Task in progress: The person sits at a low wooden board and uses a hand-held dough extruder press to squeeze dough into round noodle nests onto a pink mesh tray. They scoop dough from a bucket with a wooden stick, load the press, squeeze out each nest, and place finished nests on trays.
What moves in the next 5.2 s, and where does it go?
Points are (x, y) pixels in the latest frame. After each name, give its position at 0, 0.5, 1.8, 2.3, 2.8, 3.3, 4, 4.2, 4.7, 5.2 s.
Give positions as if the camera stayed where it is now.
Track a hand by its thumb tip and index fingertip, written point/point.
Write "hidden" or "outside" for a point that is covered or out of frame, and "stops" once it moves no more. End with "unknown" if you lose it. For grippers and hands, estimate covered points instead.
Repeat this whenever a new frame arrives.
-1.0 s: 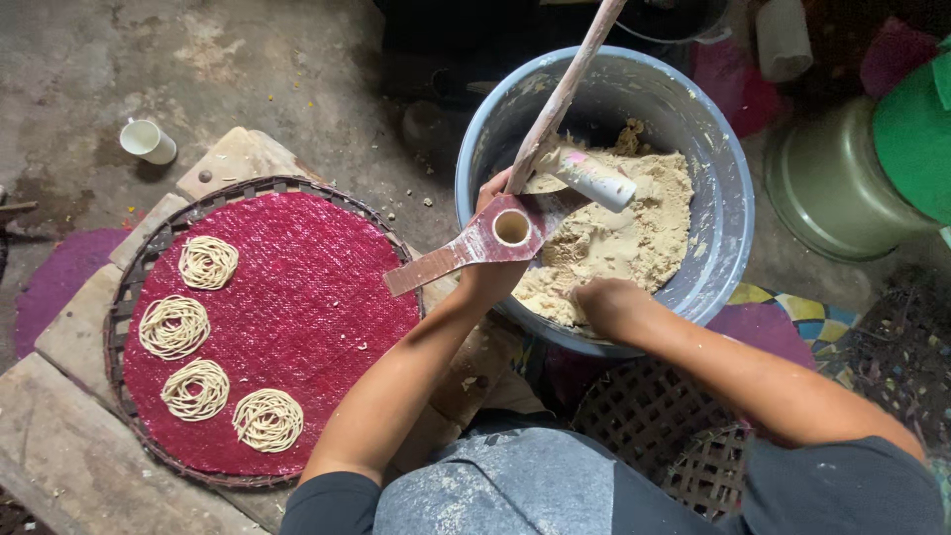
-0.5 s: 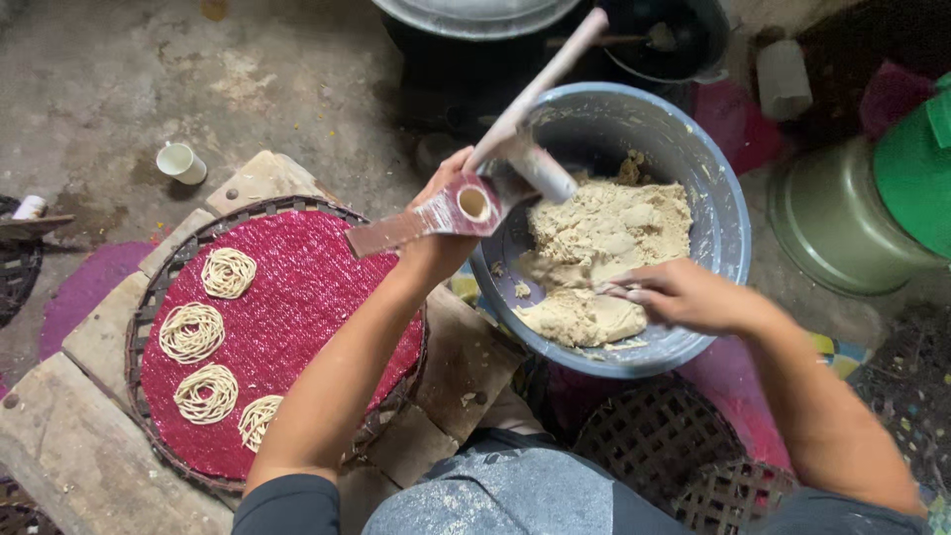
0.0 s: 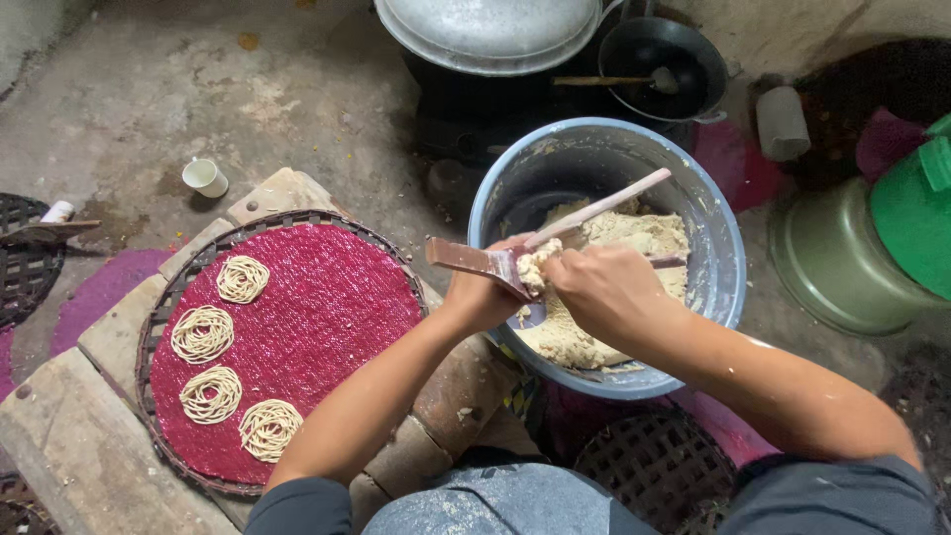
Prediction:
wooden dough extruder press: (520, 265) (517, 259) (505, 252) (420, 221) (439, 301) (330, 398) (263, 347) (254, 301) (242, 281) (225, 273)
reddish wooden scooping stick: (654, 263) (648, 249) (577, 271) (667, 254) (617, 277) stops
left hand: (545, 293)/(541, 236) (546, 284)/(546, 222) (512, 234)/(504, 186) (445, 234)/(434, 214) (444, 350)/(441, 301) (370, 387)/(347, 361) (32, 389)/(80, 281) (65, 324)/(92, 303) (68, 305)/(87, 293) (17, 301)/(51, 283)
right hand: (566, 270)/(564, 270) (630, 260)/(617, 251) (598, 277)/(588, 275) (642, 261)/(649, 255) (523, 252)/(485, 170) (342, 415)/(319, 394) (349, 290)/(374, 356) (320, 252)/(347, 307) (298, 257)/(339, 290) (286, 252)/(340, 276)

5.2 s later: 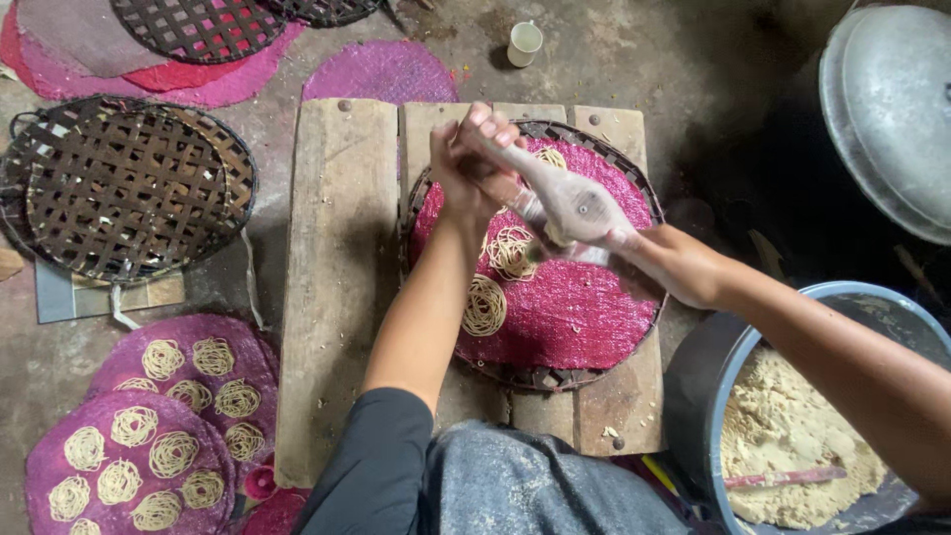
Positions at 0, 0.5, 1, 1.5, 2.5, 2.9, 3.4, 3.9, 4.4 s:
wooden dough extruder press: (571, 213) (580, 200) (659, 239) (729, 312) (774, 346) (819, 372) (679, 310) (543, 227) (544, 217)
round noodle nest: (513, 253) (513, 253) (522, 260) (531, 268) (571, 276) (589, 280) hidden hidden hidden
left hand: (444, 105)/(476, 113) (508, 163)/(530, 184) (521, 278)/(534, 235) (529, 282)/(538, 259) (526, 279)/(533, 278) (574, 282)/(606, 270) (572, 201)/(646, 183) (417, 124)/(453, 143) (411, 116)/(452, 136)
right hand: (615, 234)/(616, 279) (628, 229)/(612, 262) (714, 314)/(638, 281) (760, 406)/(672, 337) (781, 431)/(709, 352) (825, 457)/(760, 380) (719, 347)/(673, 380) (582, 248)/(591, 287) (578, 238)/(589, 276)

